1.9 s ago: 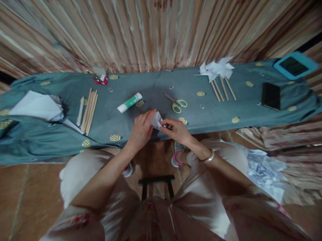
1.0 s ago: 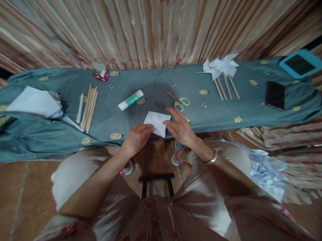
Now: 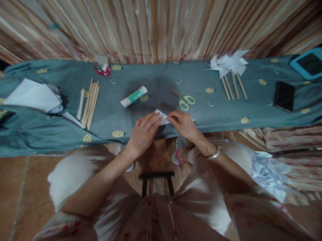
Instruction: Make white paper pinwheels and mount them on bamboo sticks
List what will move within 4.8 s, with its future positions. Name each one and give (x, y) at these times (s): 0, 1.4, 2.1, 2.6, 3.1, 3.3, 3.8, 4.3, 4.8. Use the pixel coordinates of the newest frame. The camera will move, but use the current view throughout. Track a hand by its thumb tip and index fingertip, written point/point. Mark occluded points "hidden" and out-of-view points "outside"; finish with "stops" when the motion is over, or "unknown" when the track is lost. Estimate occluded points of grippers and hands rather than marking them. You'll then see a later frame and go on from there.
white paper square: (159, 118) (156, 119) (157, 118) (157, 118) (159, 119) (158, 119) (158, 120) (152, 116) (155, 109)
left hand: (155, 129)/(162, 121) (161, 140)/(167, 126) (162, 140)/(166, 125) (162, 140)/(166, 125) (154, 141)/(157, 125) (147, 142)/(149, 127) (139, 144)/(142, 130) (142, 125)/(138, 114) (159, 111)/(154, 116)
right hand: (167, 118)/(167, 121) (167, 116)/(167, 120) (166, 118)/(167, 118) (167, 120)/(167, 117) (177, 120)/(173, 117) (176, 120)/(172, 117) (178, 118)/(170, 116) (165, 119)/(163, 118) (169, 107)/(164, 104)

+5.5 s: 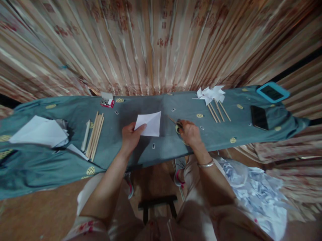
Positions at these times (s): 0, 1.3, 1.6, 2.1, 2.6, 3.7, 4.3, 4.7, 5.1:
white paper square: (149, 124) (139, 116) (141, 117) (141, 118) (141, 118) (143, 119) stops
green-handled scissors: (178, 125) (158, 137) stops
left hand: (146, 125)/(144, 126) (136, 118)/(136, 120) (137, 119)/(137, 121) (138, 119)/(138, 120) (138, 119)/(138, 120) (140, 121)/(140, 121) stops
right hand: (181, 129)/(179, 124) (157, 144)/(152, 139) stops

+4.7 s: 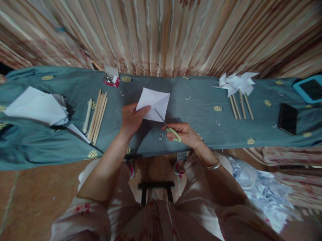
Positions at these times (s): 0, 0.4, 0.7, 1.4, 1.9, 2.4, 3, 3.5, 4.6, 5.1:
white paper square: (153, 104) (153, 105) (147, 100) (164, 119) (167, 110) (159, 107) (160, 106) (141, 94) (149, 98) (149, 99)
green-handled scissors: (168, 128) (168, 128) (169, 128) (189, 109) (191, 109) (182, 111) (176, 118) (168, 130) stops
left hand: (151, 107)/(150, 107) (151, 107)/(150, 106) (146, 102)/(144, 103) (162, 120)/(159, 120) (155, 106)/(159, 109) (169, 117)/(165, 115) (164, 113)/(159, 113) (148, 101)/(143, 101) (154, 105)/(150, 106) (153, 107)/(150, 108)
right hand: (166, 136)/(162, 130) (166, 136)/(162, 130) (168, 137)/(165, 132) (178, 117)/(180, 108) (178, 113)/(183, 108) (170, 114)/(176, 109) (164, 120)/(169, 116) (164, 137)/(161, 132) (162, 138)/(161, 133) (161, 138)/(160, 133)

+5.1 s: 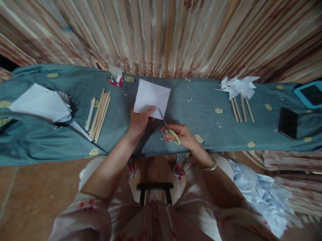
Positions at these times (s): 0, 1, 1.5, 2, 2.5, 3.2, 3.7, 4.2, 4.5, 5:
white paper square: (151, 99) (152, 100) (155, 101) (156, 102) (157, 103) (157, 103) (151, 96) (148, 96) (158, 102) (169, 114)
green-handled scissors: (168, 129) (168, 129) (168, 129) (169, 127) (169, 127) (169, 127) (168, 129) (178, 124) (188, 114) (191, 111)
left hand: (155, 107)/(152, 108) (156, 108)/(154, 109) (158, 110)/(155, 110) (159, 111)/(157, 112) (160, 112)/(157, 112) (159, 111)/(157, 112) (154, 103)/(150, 104) (152, 102)/(150, 103) (158, 109)/(155, 107) (165, 118)/(164, 118)
right hand: (163, 137)/(161, 133) (163, 136)/(162, 132) (163, 137)/(162, 132) (163, 136)/(163, 131) (163, 136)/(164, 132) (162, 137)/(164, 131) (163, 139)/(162, 134) (172, 129)/(171, 127) (184, 114)/(179, 115) (181, 112)/(182, 111)

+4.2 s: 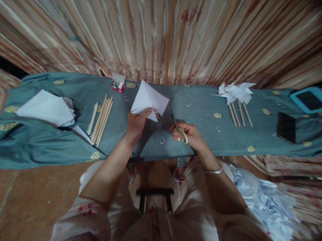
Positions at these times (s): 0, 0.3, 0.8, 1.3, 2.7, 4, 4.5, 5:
white paper square: (149, 102) (158, 107) (169, 119) (172, 112) (153, 101) (156, 104) stops
green-handled scissors: (178, 129) (187, 119) (191, 116) (194, 115) (170, 132) stops
left hand: (153, 108)/(151, 108) (159, 114)/(156, 112) (165, 123)/(165, 123) (166, 116)/(165, 118) (148, 105)/(151, 105) (150, 108)/(153, 109) stops
right hand: (172, 133)/(171, 131) (184, 119)/(179, 120) (180, 117)/(182, 116) (181, 116)/(185, 115) (165, 138)/(164, 136) stops

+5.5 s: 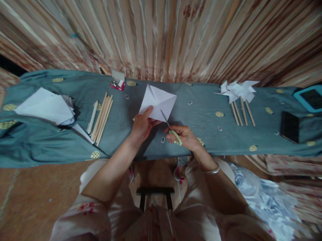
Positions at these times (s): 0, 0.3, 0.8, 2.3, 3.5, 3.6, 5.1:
white paper square: (157, 103) (159, 105) (159, 105) (159, 105) (169, 117) (169, 117) (184, 112)
green-handled scissors: (171, 129) (171, 129) (171, 129) (171, 129) (193, 114) (193, 115) (210, 111)
left hand: (152, 107)/(154, 107) (153, 109)/(155, 109) (154, 110)/(156, 110) (156, 108)/(155, 109) (167, 117)/(164, 116) (167, 118)/(164, 116) (159, 116)/(158, 118)
right hand: (164, 140)/(166, 134) (165, 140)/(166, 134) (164, 139)/(166, 134) (164, 138)/(166, 134) (180, 118)/(184, 115) (180, 118)/(184, 115) (195, 113)/(199, 111)

